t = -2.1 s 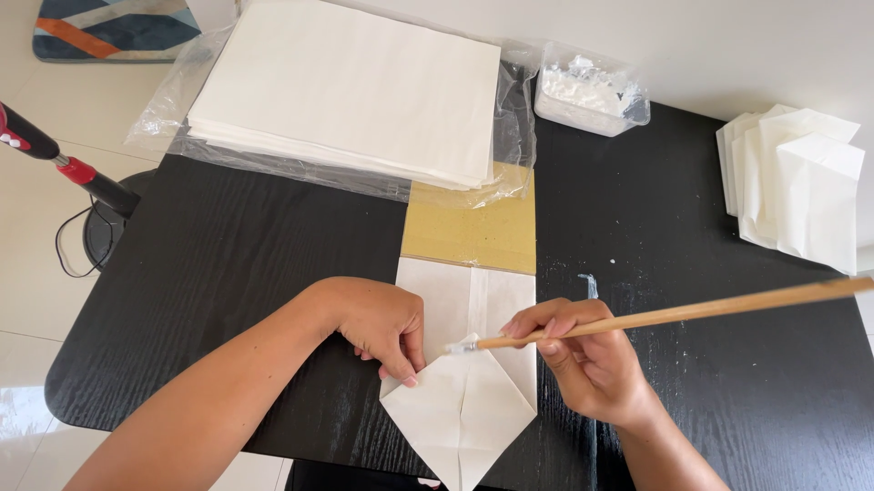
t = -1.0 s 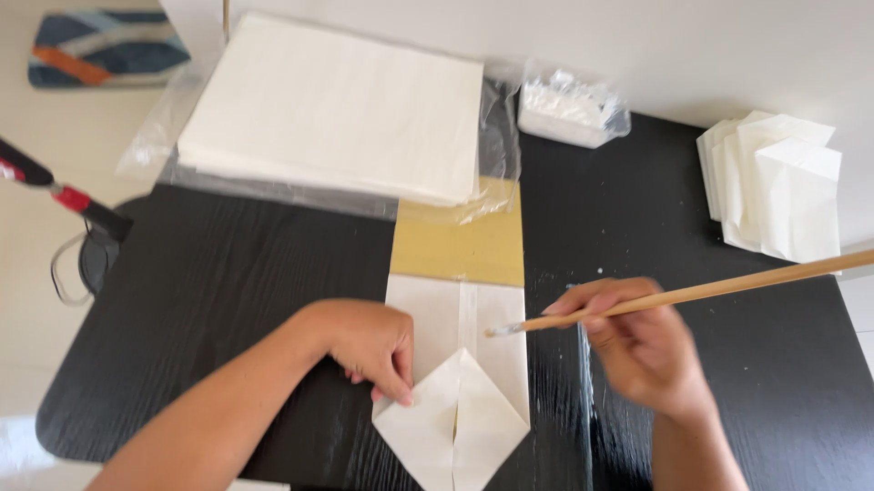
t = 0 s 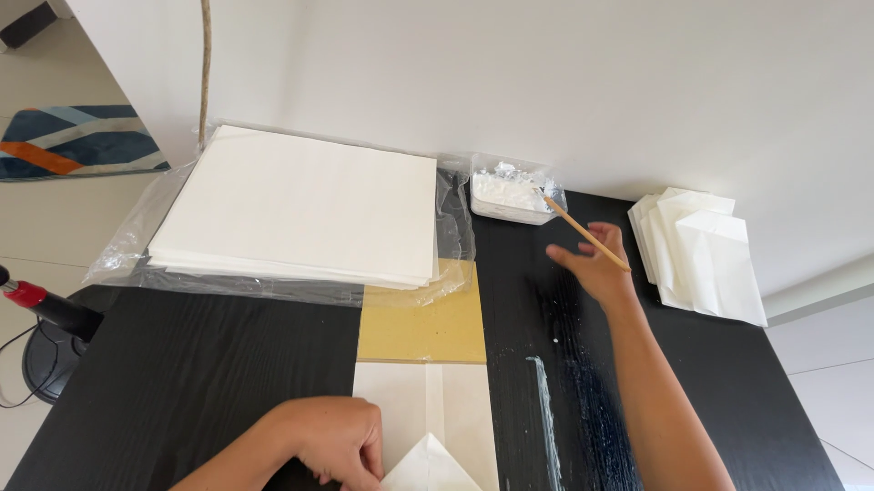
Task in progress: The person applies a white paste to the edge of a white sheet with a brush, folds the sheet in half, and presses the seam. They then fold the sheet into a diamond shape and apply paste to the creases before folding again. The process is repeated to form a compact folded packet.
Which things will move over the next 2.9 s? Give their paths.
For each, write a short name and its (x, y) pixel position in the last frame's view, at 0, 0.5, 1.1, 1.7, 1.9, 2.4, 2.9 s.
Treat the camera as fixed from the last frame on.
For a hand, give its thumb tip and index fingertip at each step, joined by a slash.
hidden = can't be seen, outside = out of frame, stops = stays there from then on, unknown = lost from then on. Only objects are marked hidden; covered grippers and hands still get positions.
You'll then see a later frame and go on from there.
folded white paper sheet: (427, 442) (426, 471) (424, 475) (424, 475) (424, 472) (424, 480) (423, 472)
left hand: (367, 486)/outside outside/(382, 484) (404, 490)/(415, 479) outside/(413, 441) (414, 485)/(416, 445) outside outside
right hand: (550, 249)/(590, 229) outside/(468, 438) outside outside/(450, 443) outside/(445, 445) outside outside

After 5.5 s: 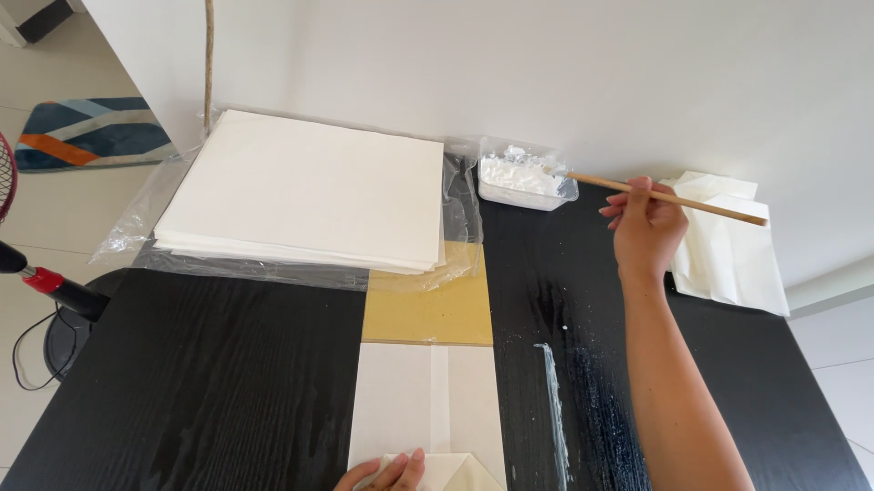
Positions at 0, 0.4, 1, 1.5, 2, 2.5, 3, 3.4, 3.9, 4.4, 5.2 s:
long wooden paste brush: (657, 195) (659, 290) (650, 183) (624, 187) (685, 267) outside outside outside outside outside outside
folded white paper sheet: (427, 423) (430, 442) (428, 427) (428, 425) (426, 442) (422, 457) stops
left hand: outside/(422, 462) outside/(422, 452) outside/(422, 476) outside/(428, 482) outside outside outside stops
right hand: (643, 181)/(623, 190) (692, 248)/(648, 262) (643, 165)/(620, 175) (609, 175)/(601, 175) (649, 233)/(642, 236) outside outside outside outside outside outside

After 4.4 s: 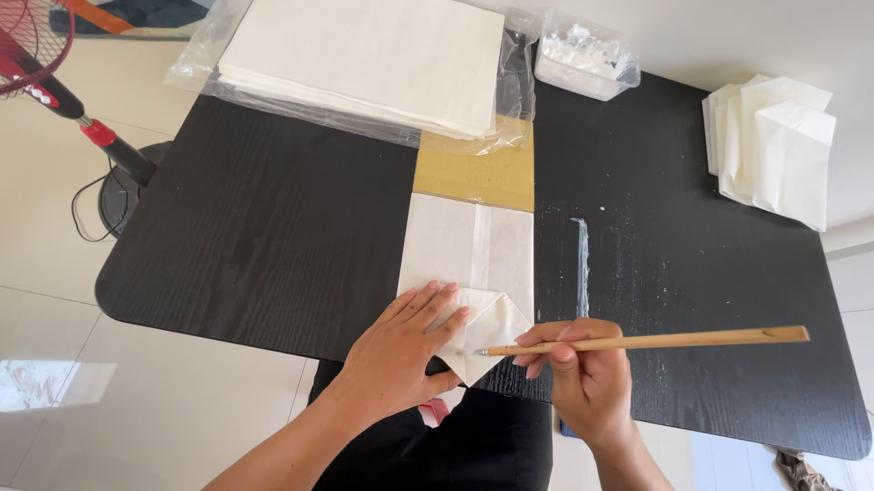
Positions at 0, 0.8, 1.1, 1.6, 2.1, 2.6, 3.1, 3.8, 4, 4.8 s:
long wooden paste brush: (634, 342) (633, 374) (679, 385) (606, 317) (618, 315) (665, 322) (585, 302) (636, 314) (665, 320) (661, 324)
left hand: (459, 376)/(467, 308) (455, 374)/(467, 309) (457, 375)/(469, 309) (460, 376)/(452, 295) stops
right hand: (565, 346)/(565, 339) (564, 386)/(563, 380) (611, 392)/(604, 380) (554, 321)/(552, 322) (560, 321)/(562, 327) (593, 326)/(592, 331) (538, 309)/(539, 311) (581, 320)/(578, 327) (603, 326)/(606, 333) (594, 328)/(590, 335)

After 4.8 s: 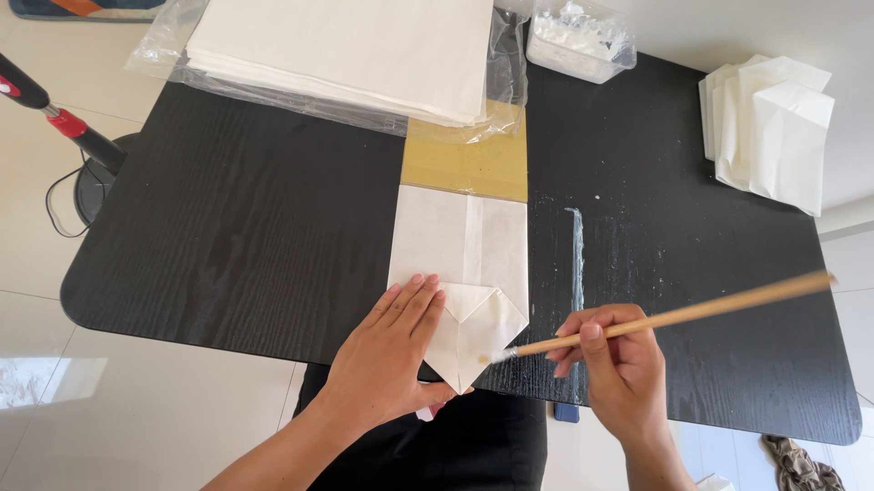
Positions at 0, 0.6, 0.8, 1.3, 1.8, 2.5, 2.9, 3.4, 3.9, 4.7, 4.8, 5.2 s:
long wooden paste brush: (657, 321) (582, 310) (644, 309) (655, 333) (657, 334) (633, 326) (620, 315) (636, 337) (660, 344) (650, 442) (651, 447) (663, 409)
right hand: (588, 326)/(584, 333) (501, 334)/(504, 333) (554, 314)/(552, 317) (592, 332)/(586, 338) (589, 335)/(582, 338) (583, 330)/(572, 334) (571, 320)/(563, 324) (584, 343)/(574, 343) (588, 348)/(583, 343) (554, 422)/(555, 412) (558, 424)/(558, 416) (600, 409)/(601, 397)

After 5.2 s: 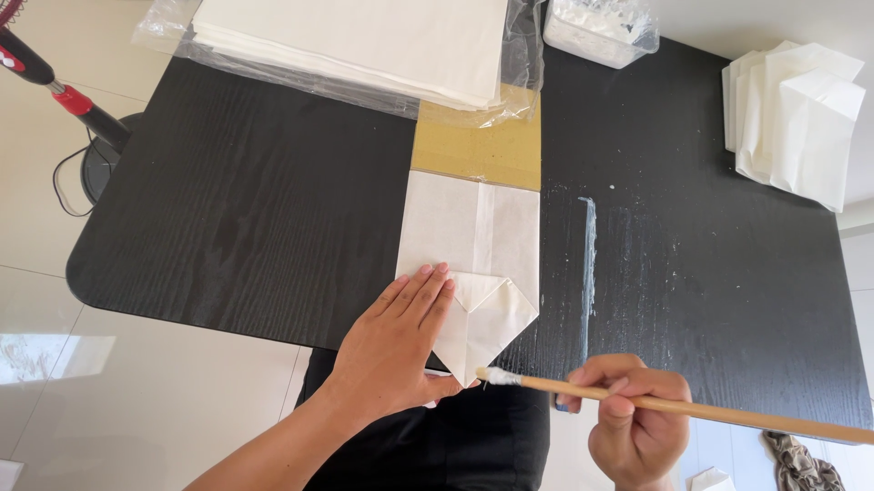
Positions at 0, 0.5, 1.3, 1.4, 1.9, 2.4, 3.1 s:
long wooden paste brush: (679, 406) (679, 379) (643, 336) (660, 335) (670, 338) (695, 343) (666, 325)
right hand: (613, 404)/(614, 391) (613, 374)/(602, 362) (568, 331)/(566, 331) (584, 333)/(583, 328) (589, 333)/(590, 330) (618, 335)/(618, 336) (600, 323)/(597, 321)

